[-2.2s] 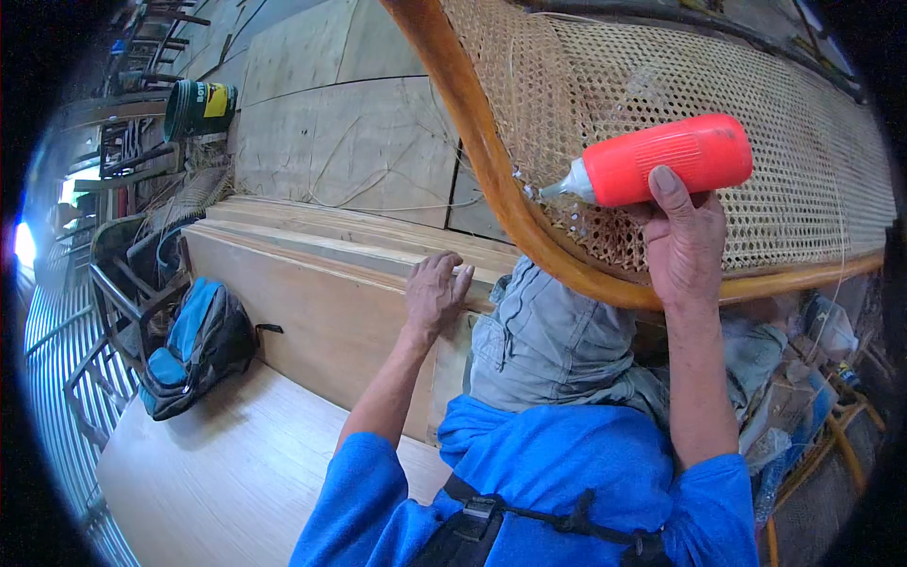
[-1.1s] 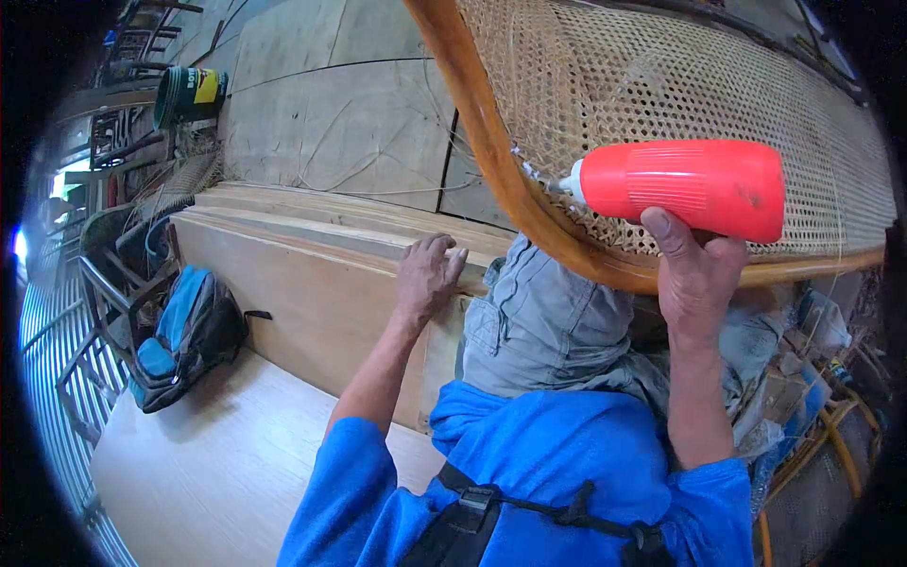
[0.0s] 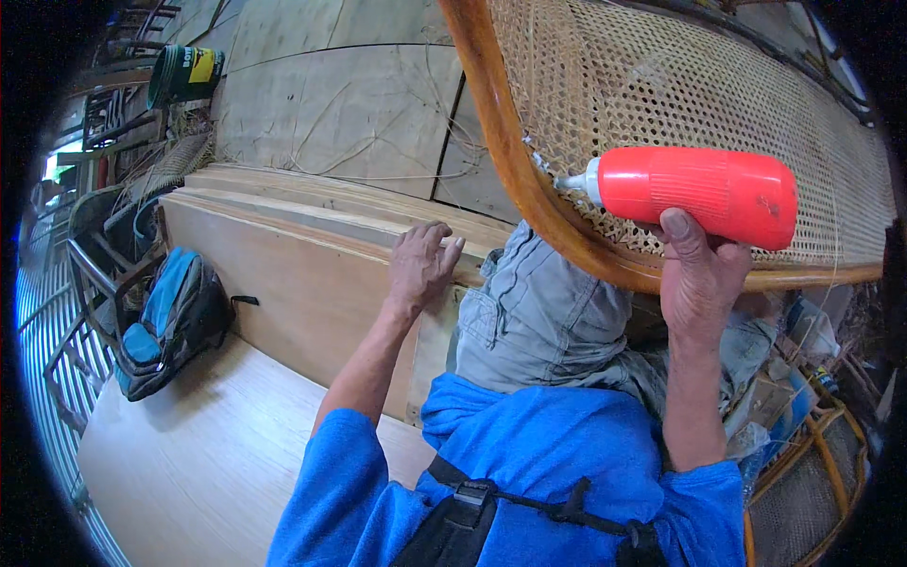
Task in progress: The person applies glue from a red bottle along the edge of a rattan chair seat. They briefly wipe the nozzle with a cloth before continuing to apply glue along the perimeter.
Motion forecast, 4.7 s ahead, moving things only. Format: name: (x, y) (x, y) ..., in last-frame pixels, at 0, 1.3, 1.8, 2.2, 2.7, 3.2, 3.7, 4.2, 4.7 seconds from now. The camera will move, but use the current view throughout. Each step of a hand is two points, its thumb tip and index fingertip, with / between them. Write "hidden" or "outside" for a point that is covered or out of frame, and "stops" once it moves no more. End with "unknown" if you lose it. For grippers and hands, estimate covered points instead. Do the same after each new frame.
red glue bottle: (683, 191) (684, 205) (683, 205) (740, 193) (679, 188) (739, 194) (717, 203) (682, 185) (758, 221)
right hand: (669, 215)/(692, 178) (661, 228)/(692, 194) (656, 231)/(683, 200) (719, 220)/(756, 182) (654, 213)/(683, 182) (720, 219)/(755, 178) (712, 227)/(728, 194) (650, 215)/(673, 185) (725, 234)/(770, 202)

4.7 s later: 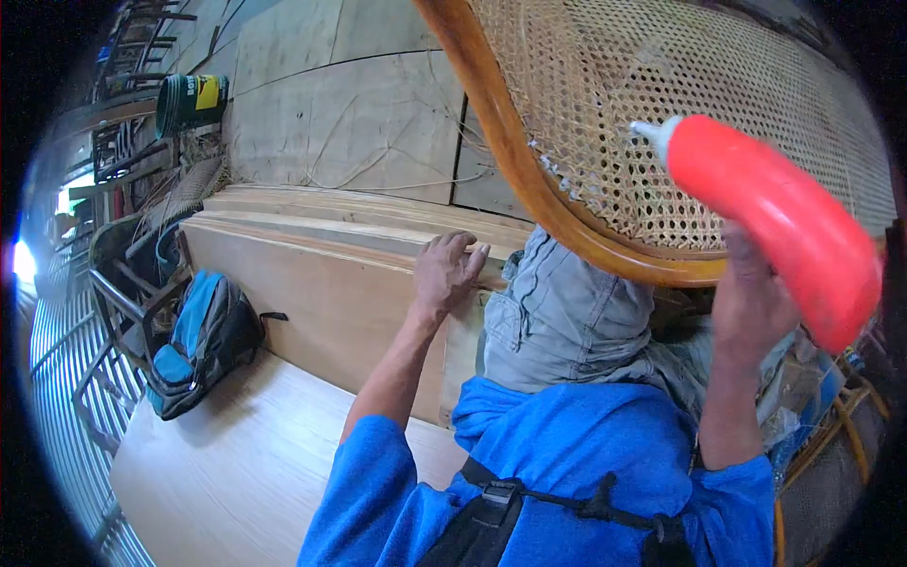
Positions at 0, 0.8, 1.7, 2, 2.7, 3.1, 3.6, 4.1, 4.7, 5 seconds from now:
red glue bottle: (768, 207) (721, 207) (812, 337) (786, 316) (779, 329) (780, 336) (784, 359) (788, 340) (796, 382) (788, 364)
wad of pale rattan shavings: hidden hidden (826, 300) (755, 257) (807, 343) (811, 349) (818, 365) (811, 346) (834, 354) (830, 352)
left hand: (483, 250)/(470, 241) (472, 253)/(464, 241) (827, 370)/(801, 289) (799, 358)/(770, 272) (769, 356)/(791, 307) (767, 355)/(794, 317) (786, 395)/(794, 353) (777, 369)/(794, 325) (820, 336)/(802, 405) (814, 332)/(787, 380)
right hand: (736, 224)/(779, 186) (712, 235)/(730, 207) (799, 337)/(812, 323) (748, 253)/(750, 252) (796, 348)/(790, 335) (806, 353)/(794, 346) (812, 372)/(816, 358) (813, 351)/(809, 340) (831, 369)/(840, 353) (839, 363)/(839, 346)

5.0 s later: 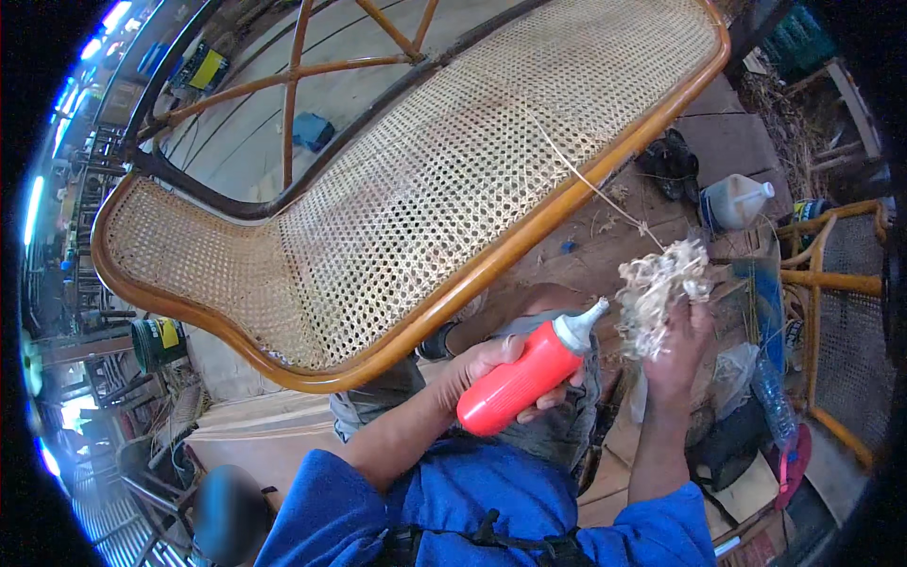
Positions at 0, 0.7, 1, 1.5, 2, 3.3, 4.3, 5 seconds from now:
red glue bottle: (524, 374) (535, 356) (532, 352) (549, 336) (549, 333) (522, 365) (517, 287) (312, 303)
wad of pale rattan shavings: (660, 291) (620, 302) (614, 305) (613, 328) (609, 340) (594, 276) hidden hidden
left hand: (514, 331)/(575, 377) (569, 380)/(564, 331) (560, 379)/(551, 321) (559, 381)/(562, 313) (555, 372)/(562, 310) (528, 392)/(536, 333) (497, 392)/(500, 366) (502, 408)/(509, 392)
right hand: (675, 291)/(670, 273) (620, 322)/(615, 298) (616, 316)/(609, 298) (619, 312)/(601, 311) (629, 324)/(606, 307) (566, 329)/(531, 337) (546, 309)/(520, 249) (303, 318)/(320, 273)

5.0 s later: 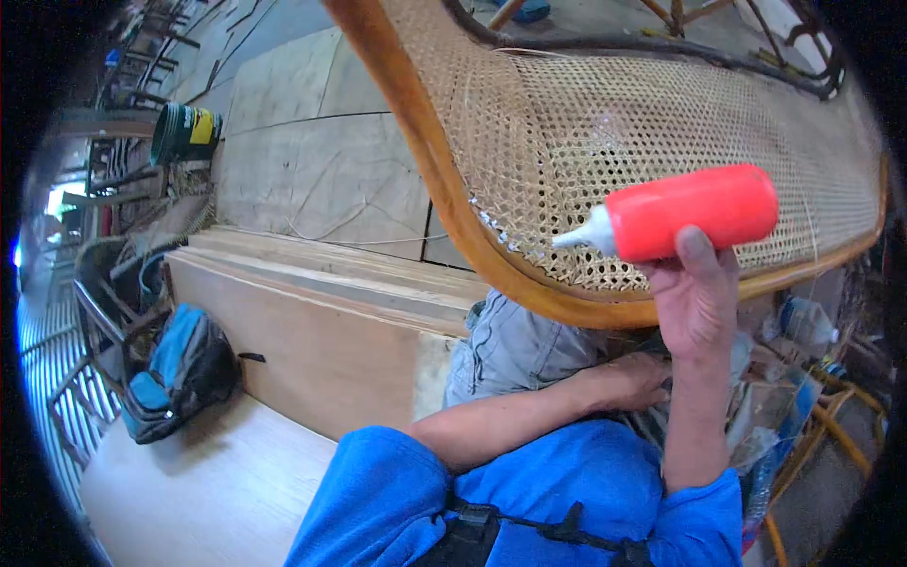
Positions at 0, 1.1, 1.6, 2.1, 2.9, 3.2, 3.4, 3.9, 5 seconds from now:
red glue bottle: (680, 215) (637, 207) (633, 234) (629, 244) (644, 261) (646, 279) (683, 267) (661, 279) (666, 276)
right hand: (690, 233)/(694, 188) (647, 210)/(647, 181) (605, 251)/(638, 207) (600, 263)/(638, 218) (612, 281)/(653, 236) (603, 302)/(648, 253) (641, 297)/(692, 250) (630, 304)/(675, 255) (642, 302)/(689, 243)

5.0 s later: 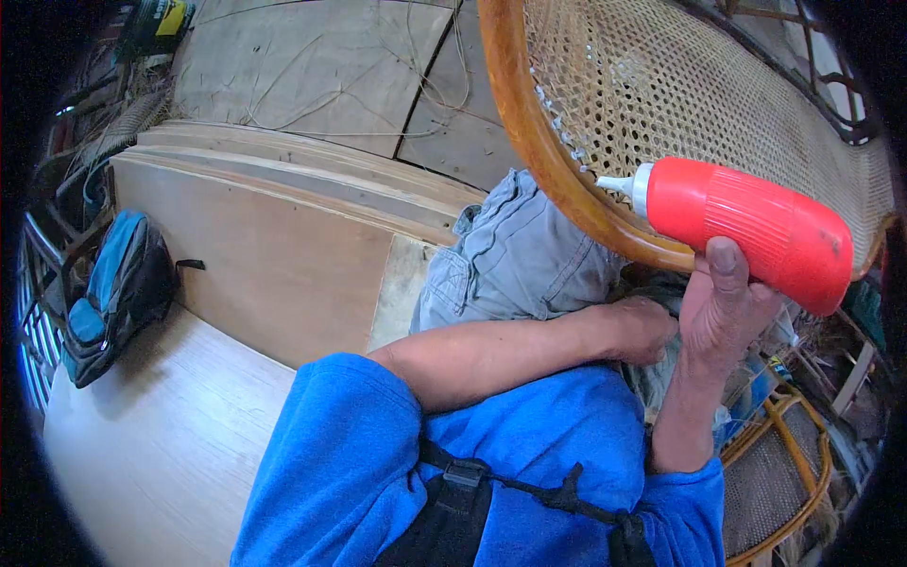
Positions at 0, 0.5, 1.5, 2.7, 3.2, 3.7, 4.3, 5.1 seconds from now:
red glue bottle: (740, 221) (769, 238) (773, 278) (744, 294) (711, 292) (777, 310) (734, 288) (754, 273)
right hand: (717, 241)/(762, 197) (761, 263)/(796, 224) (730, 285)/(786, 260) (700, 309)/(757, 260) (646, 299)/(727, 247) (743, 316)/(796, 293) (690, 302)/(750, 275) (714, 293)/(780, 263)

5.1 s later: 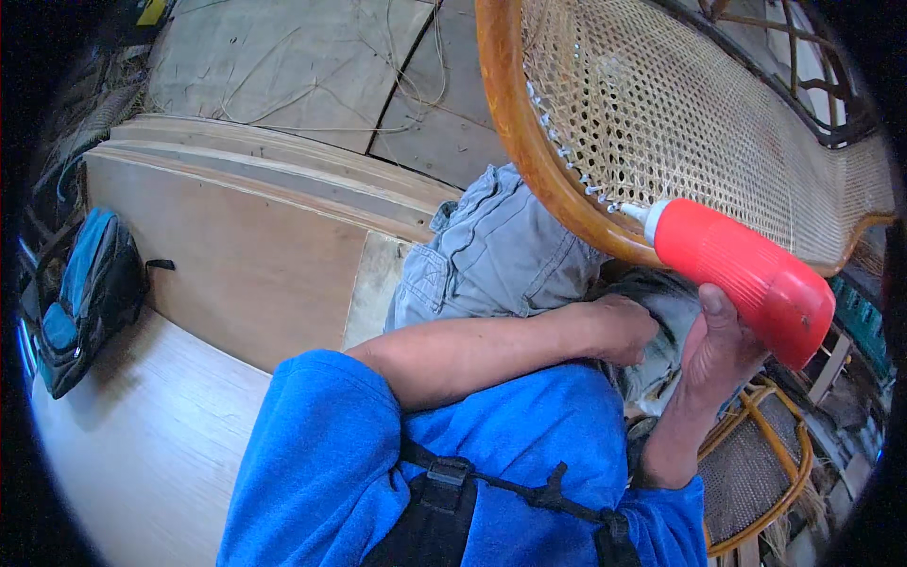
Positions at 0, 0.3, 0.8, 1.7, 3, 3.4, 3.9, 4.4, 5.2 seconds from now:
red glue bottle: (735, 269) (723, 272) (740, 273) (756, 280) (743, 276) (737, 276) (753, 282) (741, 283) (752, 287)
right hand: (696, 289)/(761, 260) (670, 291)/(730, 259) (699, 286)/(764, 262) (723, 299)/(783, 276) (711, 295)/(768, 269) (697, 290)/(756, 264) (718, 297)/(780, 281) (705, 297)/(766, 277) (717, 301)/(775, 281)

